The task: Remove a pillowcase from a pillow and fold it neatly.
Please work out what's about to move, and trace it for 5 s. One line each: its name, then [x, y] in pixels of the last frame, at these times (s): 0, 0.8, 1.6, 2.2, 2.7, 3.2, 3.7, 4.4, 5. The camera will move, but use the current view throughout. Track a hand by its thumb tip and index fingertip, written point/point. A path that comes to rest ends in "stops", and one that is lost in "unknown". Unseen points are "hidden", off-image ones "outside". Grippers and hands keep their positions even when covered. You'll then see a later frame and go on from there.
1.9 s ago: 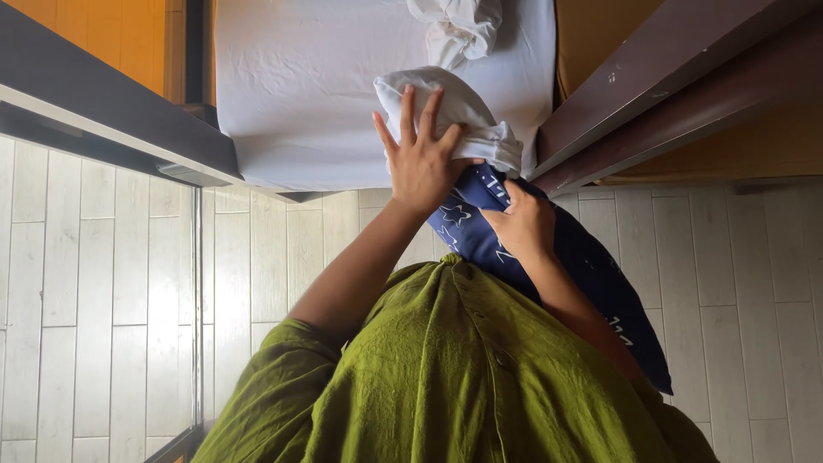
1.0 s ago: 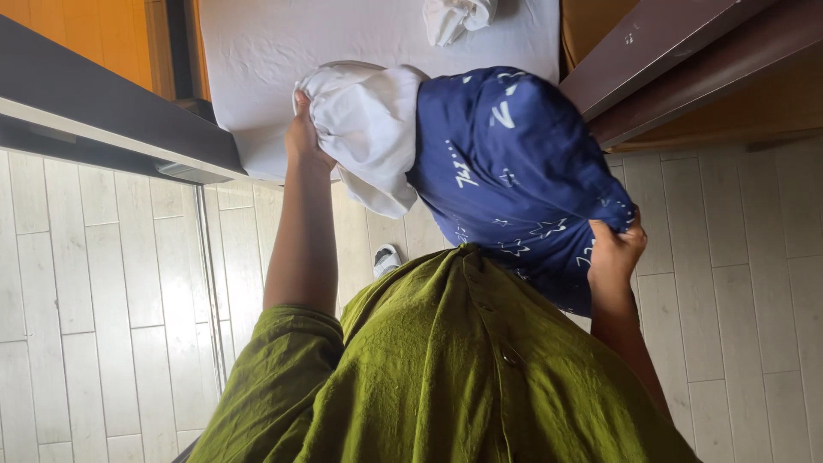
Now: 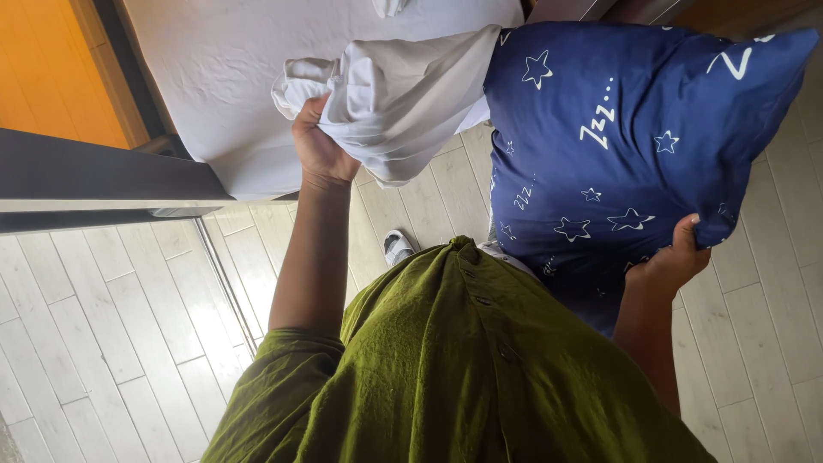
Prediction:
white pillowcase: [383, 105] [287, 196] [362, 132] [540, 149] [803, 165] outside outside outside outside
navy pillow with star and Zzz print: [617, 154] [500, 43] [433, 44] stops
left hand: [326, 100]/[348, 81] [249, 197]/[266, 166] [345, 131]/[364, 114] [510, 175]/[458, 186] [751, 116]/[744, 110] outside outside outside outside
right hand: [699, 210]/[699, 193] outside [413, 119]/[412, 116] [678, 125]/[662, 113] outside outside outside outside outside

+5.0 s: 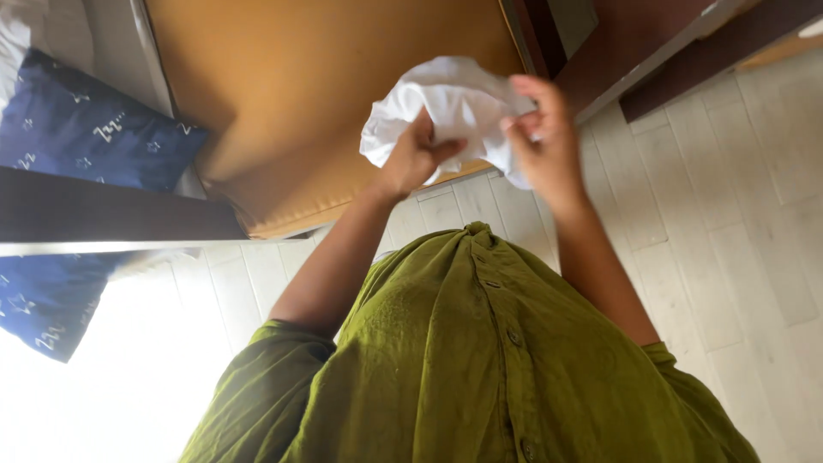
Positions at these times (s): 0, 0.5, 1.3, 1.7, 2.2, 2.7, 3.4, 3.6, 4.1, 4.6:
white pillowcase: [447, 116] [459, 169] [447, 150] [405, 140] [364, 172] [287, 230] [362, 175] [340, 182] [335, 215] [374, 210]
left hand: [462, 142]/[459, 108] [432, 151]/[427, 126] [418, 148]/[442, 136] [349, 140]/[346, 152] [275, 138]/[282, 161] [331, 186]/[331, 193] [337, 184]/[328, 183] [237, 169]/[239, 171] [342, 229]/[333, 234] [374, 223]/[380, 214]
right hand: [504, 121]/[518, 85] [488, 121]/[498, 119] [478, 120]/[484, 117] [476, 106]/[483, 104] [423, 171]/[426, 168] [358, 181]/[355, 161] [387, 142]/[380, 130] [420, 143]/[425, 128] [358, 193]/[340, 174] [401, 167]/[406, 167]

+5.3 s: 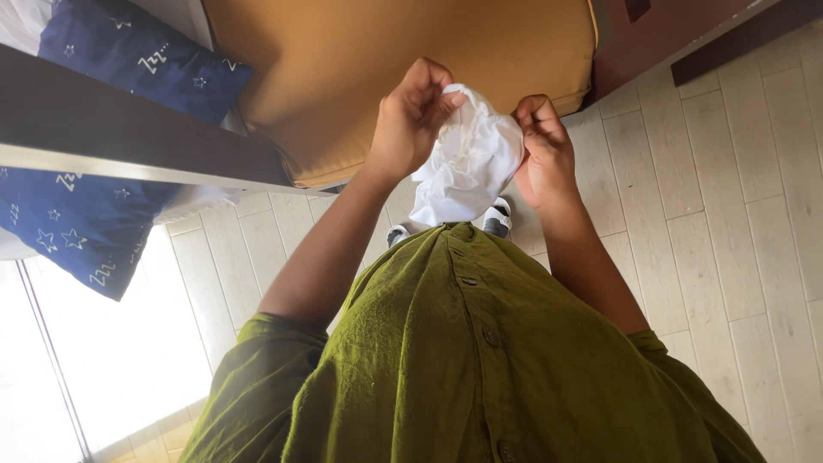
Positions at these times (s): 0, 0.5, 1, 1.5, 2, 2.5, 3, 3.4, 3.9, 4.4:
white pillowcase: [465, 157] [477, 124] [488, 111] [401, 175] [418, 168] [448, 155] [455, 159] [466, 145] [479, 136] [476, 128]
left hand: [460, 94]/[446, 94] [397, 116]/[399, 101] [387, 118]/[376, 107] [420, 95]/[415, 97] [407, 99]/[406, 101] [438, 116]/[431, 99] [442, 122]/[422, 111] [414, 120]/[394, 113] [383, 113]/[363, 110] [336, 118]/[316, 113]
right hand: [521, 129]/[523, 116] [572, 44]/[566, 44] [624, 18]/[630, 27] [448, 114]/[449, 124] [446, 91]/[456, 97] [450, 109]/[464, 114] [482, 110]/[487, 120] [524, 102]/[525, 110] [573, 85]/[576, 92] [615, 75]/[616, 83]

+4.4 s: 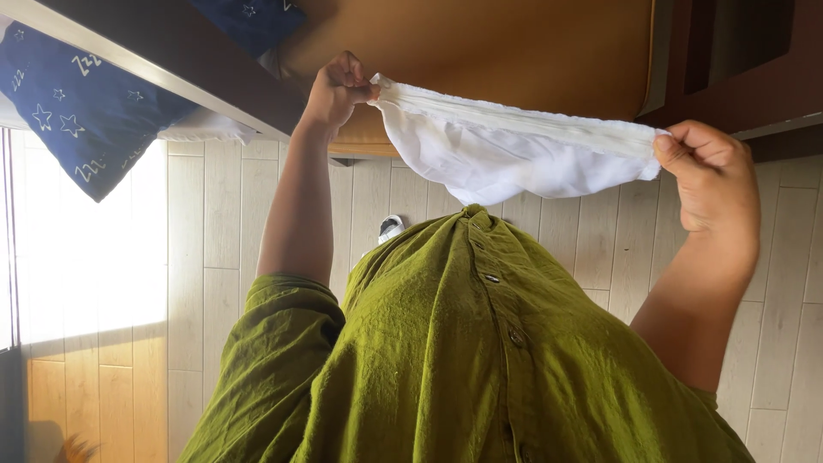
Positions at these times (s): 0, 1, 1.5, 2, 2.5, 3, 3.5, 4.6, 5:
white pillowcase: [508, 145] [435, 184] [469, 196] [468, 189] [453, 146] [440, 121] [471, 152] [499, 151] [488, 94]
left hand: [374, 90]/[357, 79] [457, 150]/[438, 131] [478, 163]/[471, 145] [442, 158]/[437, 130] [372, 83]/[370, 59] [297, 59]/[295, 45] [328, 90]/[330, 82] [387, 120]/[387, 114] [422, 70]/[411, 52]
right hand: [658, 138]/[656, 146] [480, 158]/[493, 169] [485, 170]/[486, 174] [495, 172]/[501, 188] [539, 145]/[538, 128] [593, 130]/[596, 136] [612, 154]/[614, 146] [608, 129]/[612, 124] [556, 72]/[582, 44]

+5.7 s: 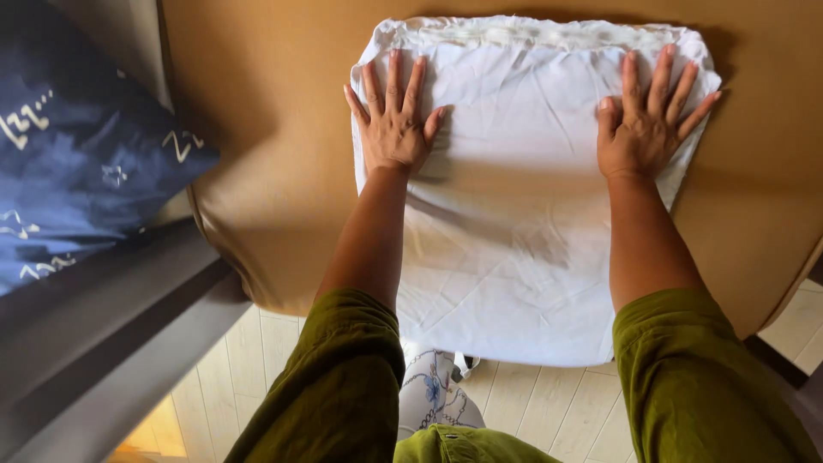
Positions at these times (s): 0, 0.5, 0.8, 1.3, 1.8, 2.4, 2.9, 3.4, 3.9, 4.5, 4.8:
white pillowcase: [514, 186] [525, 127] [532, 118] [517, 112] [524, 78] [526, 89] [546, 111] [516, 183] [496, 227] [501, 239] [499, 240]
left hand: [444, 110]/[419, 61] [451, 26]/outside [451, 22]/outside outside outside [424, 5]/outside [420, 2]/outside [436, 97]/[423, 86] [579, 365]/[560, 344] [547, 328]/[542, 321] [562, 352]/[556, 338]
right hand: [604, 100]/[629, 57] [626, 13]/outside outside outside outside outside [523, 90]/[536, 44] [696, 237]/[692, 235] [586, 331]/[583, 333] [563, 335]/[559, 332] [562, 339]/[571, 320]

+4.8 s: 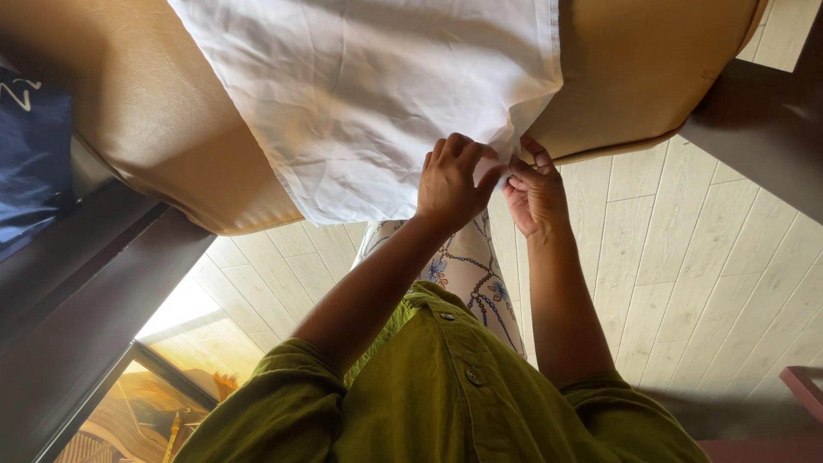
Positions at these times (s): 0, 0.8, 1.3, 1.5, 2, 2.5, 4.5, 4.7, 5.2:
white pillowcase: [399, 75] [402, 83] [392, 63] [385, 46] outside outside outside outside outside
left hand: [501, 172]/[491, 159] [521, 192]/[514, 187] [364, 102]/[350, 86] [300, 44]/[262, 23] outside outside unknown
right hand: [512, 162]/[520, 139] [523, 173]/[539, 162] [538, 124]/[549, 106] [411, 58]/[406, 17] outside outside outside outside outside

